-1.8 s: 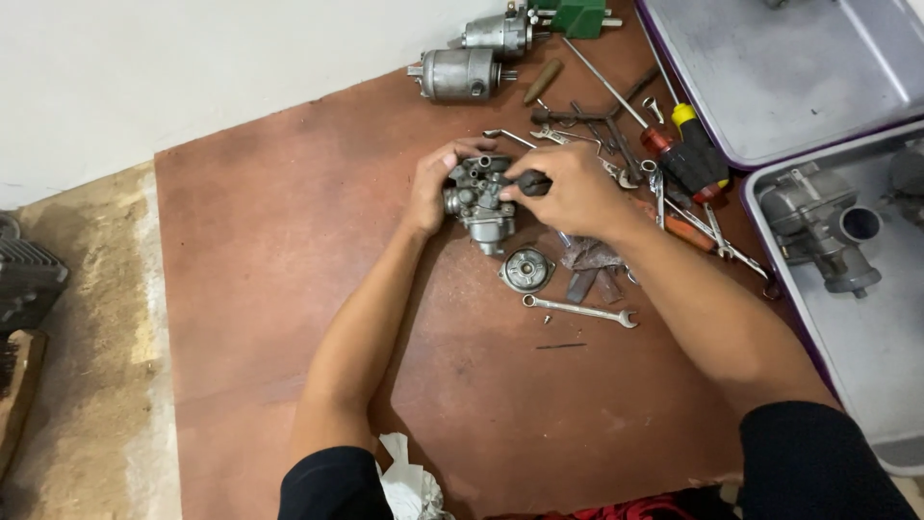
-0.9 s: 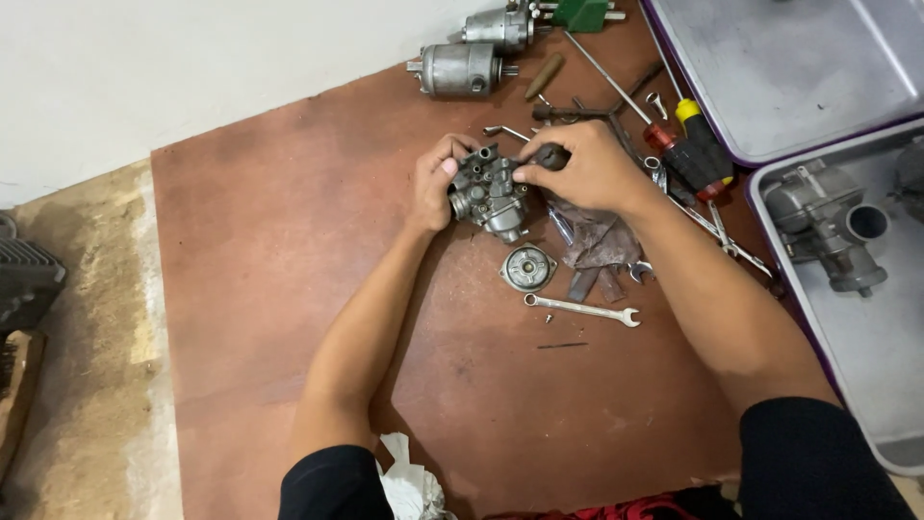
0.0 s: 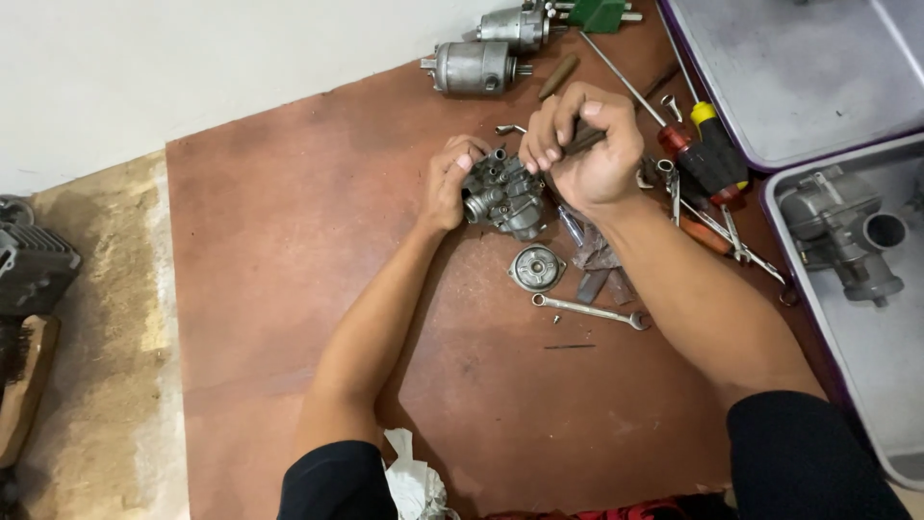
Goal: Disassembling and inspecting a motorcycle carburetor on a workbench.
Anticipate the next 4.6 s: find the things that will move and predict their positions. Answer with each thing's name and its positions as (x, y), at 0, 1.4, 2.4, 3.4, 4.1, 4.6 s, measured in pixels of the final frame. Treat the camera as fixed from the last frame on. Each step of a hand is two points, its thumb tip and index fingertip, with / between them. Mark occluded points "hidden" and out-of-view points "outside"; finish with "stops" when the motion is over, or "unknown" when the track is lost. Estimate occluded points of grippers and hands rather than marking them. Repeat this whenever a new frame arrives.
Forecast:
gray metal carburetor body: (504, 195) (504, 186) (503, 181) stops
dark brown-handled screwdriver: (575, 144) (570, 118) (547, 122) (521, 105) (537, 110) (547, 108)
left hand: (471, 160)/(483, 174) (467, 158)/(477, 169) (468, 157)/(478, 159) (458, 154)/(463, 164) stops
right hand: (585, 108)/(571, 139) (575, 81)/(559, 113) (558, 60)/(555, 116) (532, 117)/(503, 81) (539, 128)/(521, 97) (520, 115)/(535, 76)

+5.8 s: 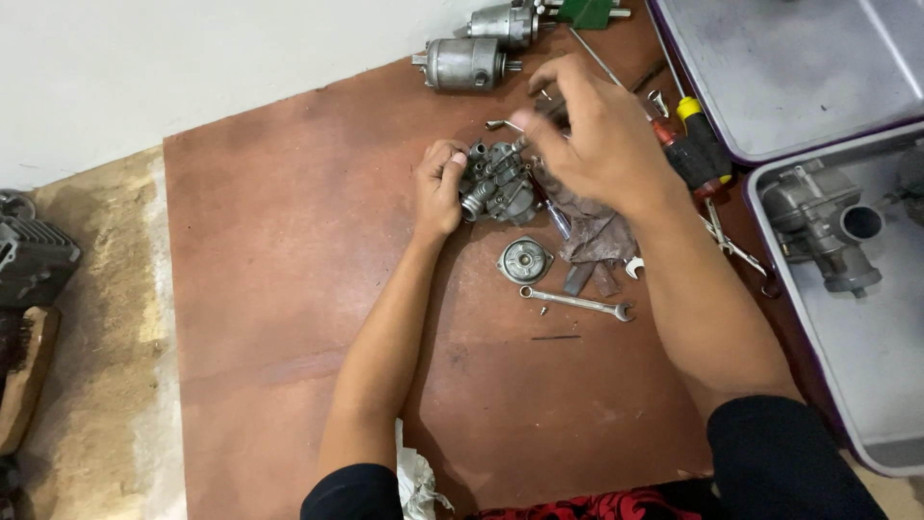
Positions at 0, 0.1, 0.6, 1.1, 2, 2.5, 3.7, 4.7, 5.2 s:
dark brown-handled screwdriver: (547, 116) (551, 120) (542, 119) (552, 119) (542, 111) (517, 167) (491, 297) (581, 124) (576, 146)
right hand: (524, 110)/(539, 78) (540, 126)/(536, 81) (545, 144)/(534, 97) (545, 122)/(551, 95) (533, 136)/(527, 94) (506, 169)/(505, 157) (504, 310)/(497, 305) (562, 120)/(570, 111) (606, 95)/(571, 142)

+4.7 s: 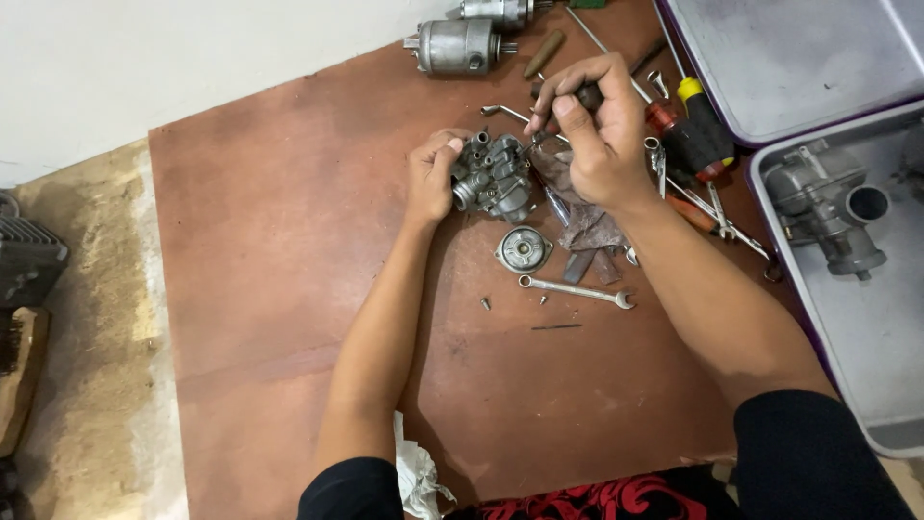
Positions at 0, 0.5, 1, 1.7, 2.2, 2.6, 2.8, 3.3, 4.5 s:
dark brown-handled screwdriver: (577, 104) (573, 127) (554, 111) (568, 101) (575, 99) (579, 105) (578, 98) (582, 103) (587, 96)
right hand: (557, 100)/(565, 90) (603, 72)/(567, 123) (573, 68)/(550, 75) (556, 122)/(563, 68) (559, 101)/(572, 70) (562, 122)/(575, 70) (541, 107)/(571, 60) (565, 122)/(577, 55) (559, 104)/(556, 87)

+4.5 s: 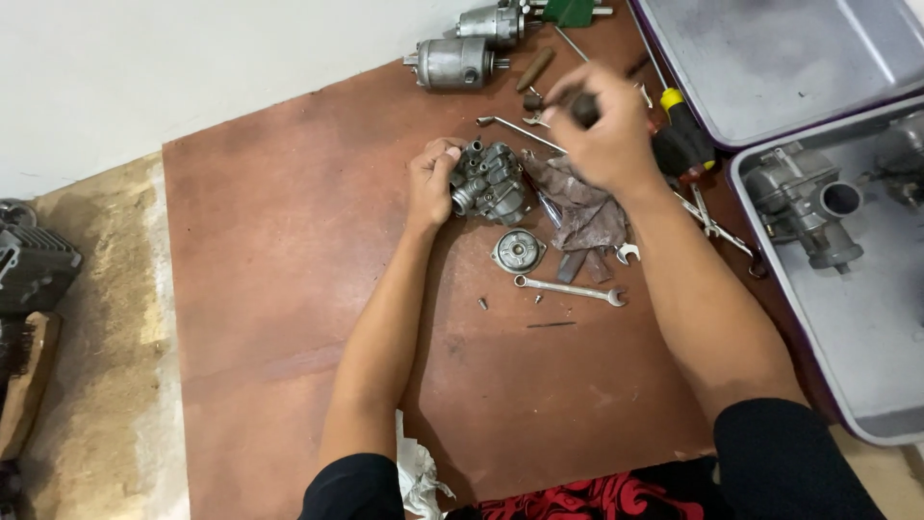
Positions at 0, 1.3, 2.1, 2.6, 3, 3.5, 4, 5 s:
dark brown-handled screwdriver: (579, 110) (547, 135) (566, 105) (567, 101) (559, 109) (564, 116) (567, 114) (569, 98)
left hand: (454, 155)/(467, 161) (459, 157)/(461, 179) (454, 156)/(464, 171) (455, 155)/(466, 168) (453, 157)/(467, 163) stops
right hand: (553, 118)/(549, 102) (519, 159)/(523, 154) (560, 105)/(554, 77) (560, 105)/(557, 77) (580, 117)/(537, 88) (559, 141)/(540, 87) (554, 117)/(558, 68) (544, 111)/(556, 95)

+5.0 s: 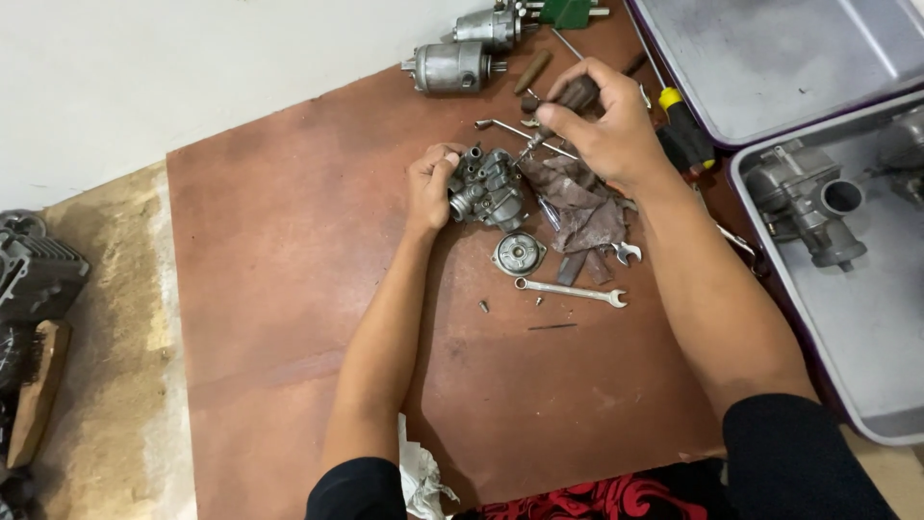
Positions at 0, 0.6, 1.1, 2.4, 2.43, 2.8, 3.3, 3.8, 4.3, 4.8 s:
dark brown-handled screwdriver: (567, 104) (570, 123) (539, 151) hidden hidden (518, 164) (585, 153) (585, 162) stops
small metal cover plate with gasket: hidden hidden hidden hidden hidden (499, 167) (533, 188) (537, 198) stops
right hand: (542, 117)/(554, 101) (538, 135)/(537, 122) (516, 167)/(516, 163) (502, 314)/(508, 301) (502, 310)/(508, 299) (497, 175)/(502, 141) (557, 168)/(537, 158) (560, 181)/(537, 171) (559, 188)/(529, 176) (556, 185)/(531, 177)

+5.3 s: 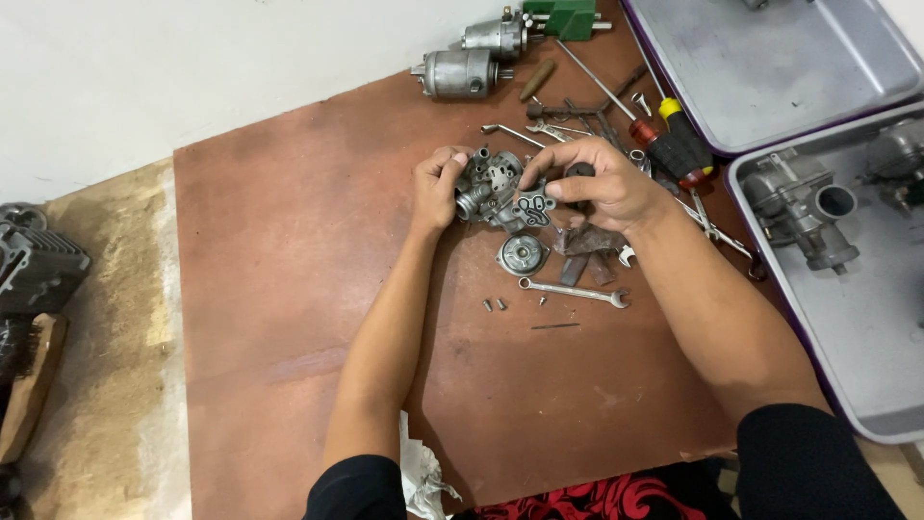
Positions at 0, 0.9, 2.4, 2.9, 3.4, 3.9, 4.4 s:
dark brown-handled screwdriver: (579, 170) (478, 259) (570, 176) (556, 172) stops
small metal cover plate with gasket: (533, 208) (470, 272) (461, 273) stops
right hand: (556, 190)/(534, 183) (476, 272)/(480, 268) (570, 196)/(562, 163) (551, 178)/(557, 157) (507, 172)/(507, 160) (497, 190)/(495, 164) (501, 205)/(470, 152)

